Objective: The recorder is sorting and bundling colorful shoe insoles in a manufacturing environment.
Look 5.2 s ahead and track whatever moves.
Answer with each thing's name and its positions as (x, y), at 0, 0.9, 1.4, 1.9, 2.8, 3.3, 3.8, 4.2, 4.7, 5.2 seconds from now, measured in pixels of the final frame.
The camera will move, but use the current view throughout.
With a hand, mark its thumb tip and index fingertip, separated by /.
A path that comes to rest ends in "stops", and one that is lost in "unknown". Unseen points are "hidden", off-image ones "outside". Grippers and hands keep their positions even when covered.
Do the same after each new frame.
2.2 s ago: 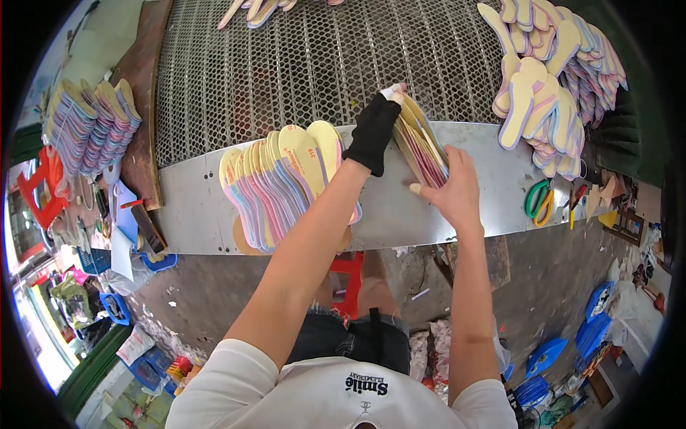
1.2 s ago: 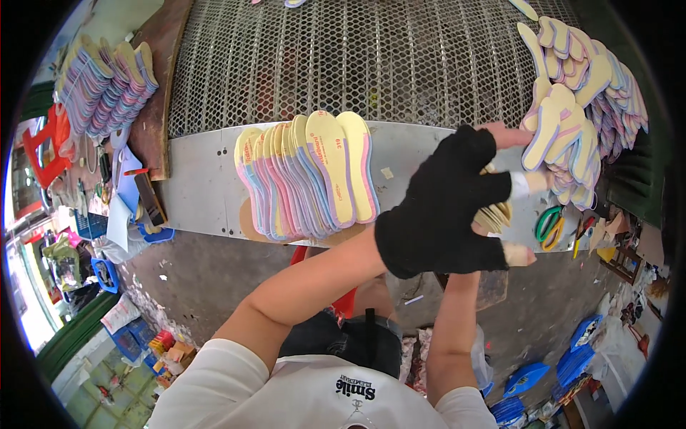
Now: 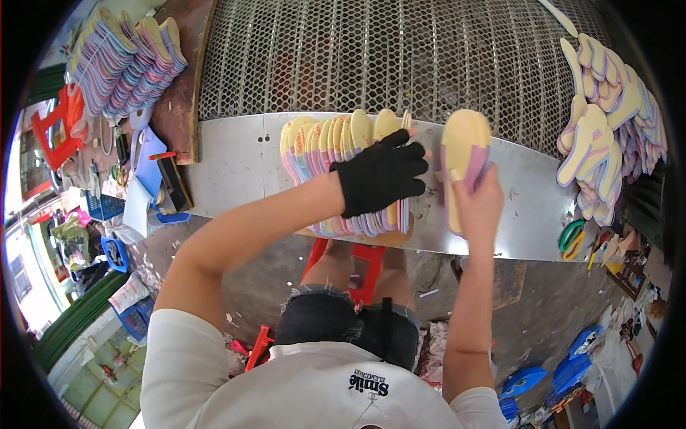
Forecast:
large stack of pastel insoles: (341, 172) (368, 179) (368, 179) (368, 179) (368, 179) (368, 179) (368, 179) (368, 179) (368, 179) (368, 173)
yellow insole with pastel edge: hidden hidden outside outside (376, 48) (336, 36) (316, 28) (278, 43) (349, 28) (492, 157)
yellow insole with purple edge: hidden hidden hidden hidden hidden (384, 18) (348, 22) (300, 54) (370, 26) (498, 156)
yellow insole with purple edge: hidden outside outside outside outside outside outside outside (390, 18) (504, 156)
left hand: (404, 192)/(409, 191) (263, 121)/(246, 104) (270, 124)/(254, 101) (271, 120)/(257, 100) (289, 91)/(263, 64) (335, 46)/(343, 40) (326, 26)/(336, 21) (285, 44)/(302, 39) (369, 28)/(379, 23) (299, 190)/(282, 179)
right hand: (453, 177)/(474, 168) (465, 83)/(472, 74) outside outside (395, 13)/(395, 20) (411, 35)/(406, 7) (384, 52)/(380, 59) outside (400, 50)/(403, 29) (486, 186)/(501, 172)

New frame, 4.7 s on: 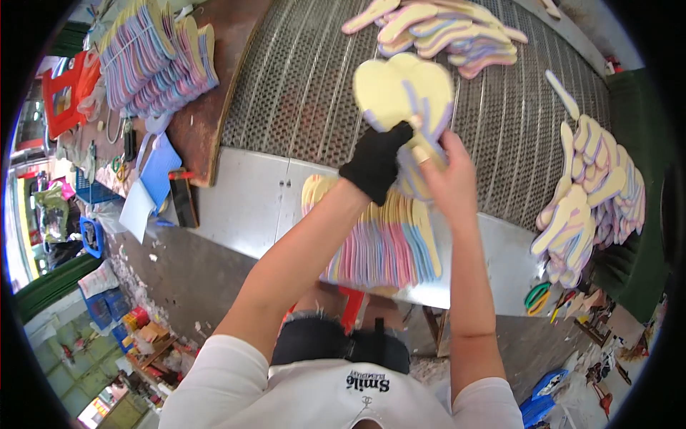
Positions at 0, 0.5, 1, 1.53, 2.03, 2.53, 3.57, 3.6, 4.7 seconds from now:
large stack of pastel insoles: (377, 238) (368, 226) (410, 228) (449, 262) (424, 266) (362, 221) (362, 239) stops
yellow insole with pastel edge: (391, 113) (477, 229) hidden hidden hidden hidden hidden hidden hidden
yellow insole with purple edge: (409, 116) (482, 228) hidden hidden hidden hidden hidden hidden hidden
yellow insole with purple edge: (431, 118) (488, 231) hidden hidden hidden hidden hidden hidden hidden
left hand: (410, 121)/(415, 110) (309, 236)/(293, 222) (376, 256)/(354, 230) (400, 279)/(387, 231) (382, 265)/(381, 231) (321, 216)/(296, 193) (421, 228)/(430, 189) (421, 228)/(430, 189) (420, 219)/(430, 192)
right hand: (430, 146)/(437, 127) (468, 253)/(482, 241) (430, 247)/(452, 231) (433, 282)/(451, 258) (410, 279)/(428, 259) (393, 251)/(421, 233) (419, 262)/(430, 250) (416, 263)/(428, 250) (407, 270)/(421, 254)

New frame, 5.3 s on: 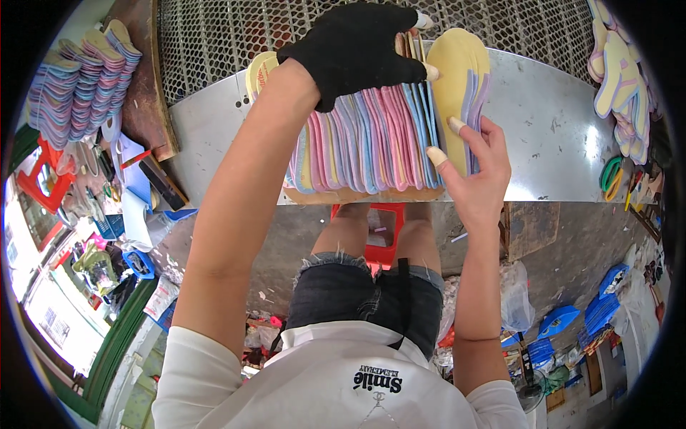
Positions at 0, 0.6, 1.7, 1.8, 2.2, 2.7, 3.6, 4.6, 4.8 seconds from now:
left hand: (432, 75)/(421, 26) (414, 87)/(409, 35) (403, 77)/(390, 35) (407, 79)/(393, 37) (399, 80)/(403, 23) (373, 75)/(392, 32) (382, 80)/(390, 29) (362, 79)/(366, 31) (360, 81)/(361, 33)
right hand: (445, 152)/(457, 122) (435, 156)/(451, 130) (423, 154)/(441, 126) (417, 156)/(443, 128) (436, 153)/(439, 128) (421, 157)/(433, 125) (401, 155)/(417, 125) (402, 156)/(413, 122) (389, 161)/(401, 125)

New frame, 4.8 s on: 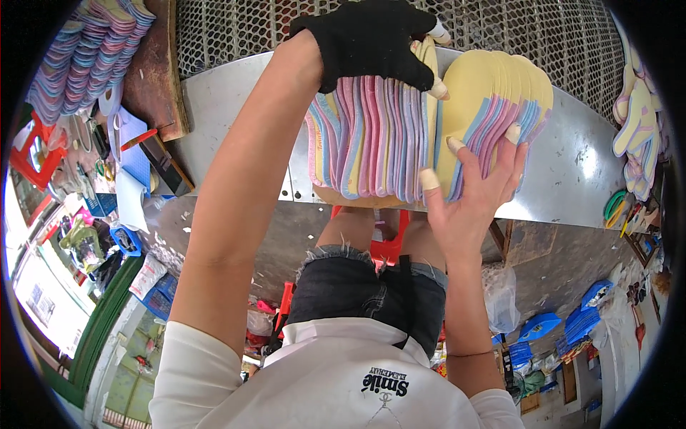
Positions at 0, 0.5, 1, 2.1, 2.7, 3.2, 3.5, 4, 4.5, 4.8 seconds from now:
large stack of pastel insoles: (420, 129) (421, 126) (416, 125) (408, 110) (422, 108) (429, 110) (429, 109) (434, 111) stops
left hand: (433, 93)/(431, 37) (447, 92)/(437, 36) (455, 70)/(420, 47) (317, 104)/(297, 88) (387, 123)/(332, 79) (389, 130)/(336, 74) (395, 132)/(351, 83) (395, 133)/(353, 93) (396, 133)/(363, 96) (390, 128)/(365, 96)
right hand: (438, 175)/(458, 143) (440, 175)/(458, 144) (428, 174)/(451, 143) (414, 161)/(434, 133) (413, 162)/(430, 129) (434, 163)/(444, 130) (419, 163)/(425, 140) (423, 164)/(427, 137) (417, 166)/(427, 135) (399, 172)/(421, 137)

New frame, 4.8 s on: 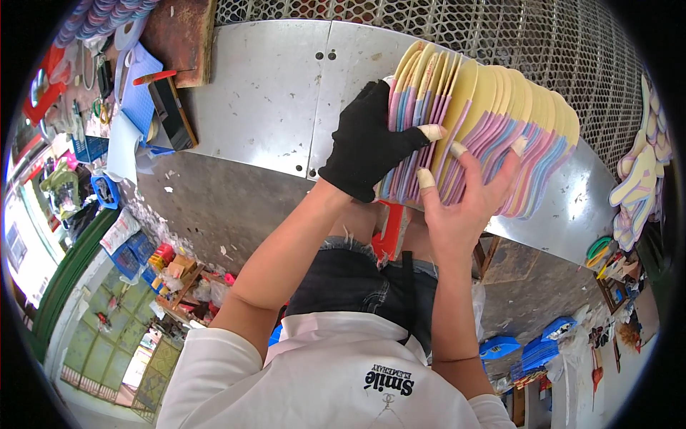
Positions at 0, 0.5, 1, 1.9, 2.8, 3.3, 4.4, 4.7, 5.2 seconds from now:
large stack of pastel insoles: (477, 131) (478, 131) (476, 130) (473, 129) (473, 128) (473, 129) (478, 132) (485, 135) (461, 141)
left hand: (435, 131)/(414, 93) (433, 133)/(413, 89) (434, 135)/(414, 97) (427, 142)/(412, 87) (426, 142)/(413, 91) (425, 146)/(414, 91) (401, 142)/(409, 81) (402, 150)/(388, 94) (410, 162)/(398, 104)
right hand: (428, 173)/(459, 146) (432, 169)/(457, 144) (432, 171)/(457, 147) (416, 172)/(440, 147) (418, 173)/(437, 149) (411, 173)/(432, 154) (413, 170)/(438, 149) (405, 175)/(444, 143) (514, 171)/(527, 160)

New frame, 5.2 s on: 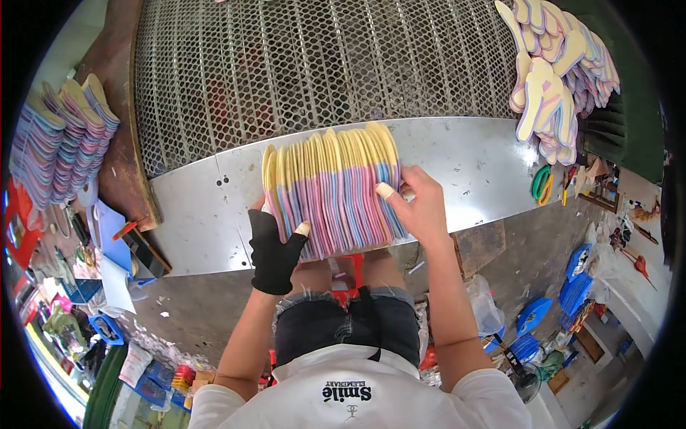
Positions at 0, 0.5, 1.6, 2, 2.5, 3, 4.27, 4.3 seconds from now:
large stack of pastel insoles: (332, 193) (336, 219) (355, 157) (358, 166) stops
white rubber band: hidden hidden hidden hidden (65, 221) (71, 217) (297, 254) (313, 246)
left hand: (303, 228)/(274, 195) (324, 256)/(271, 194) (337, 167)/(280, 147) (187, 262)/(174, 262) (73, 235)/(70, 234) (71, 219)/(66, 219) (261, 217)/(260, 197) (256, 197)/(252, 181)
right hand: (377, 191)/(393, 172) (365, 238)/(388, 185) (398, 162)/(420, 131) (455, 102)/(463, 87) (183, 262)/(179, 253) (178, 270)/(182, 262) (362, 264)/(369, 238) (384, 248)/(396, 228)

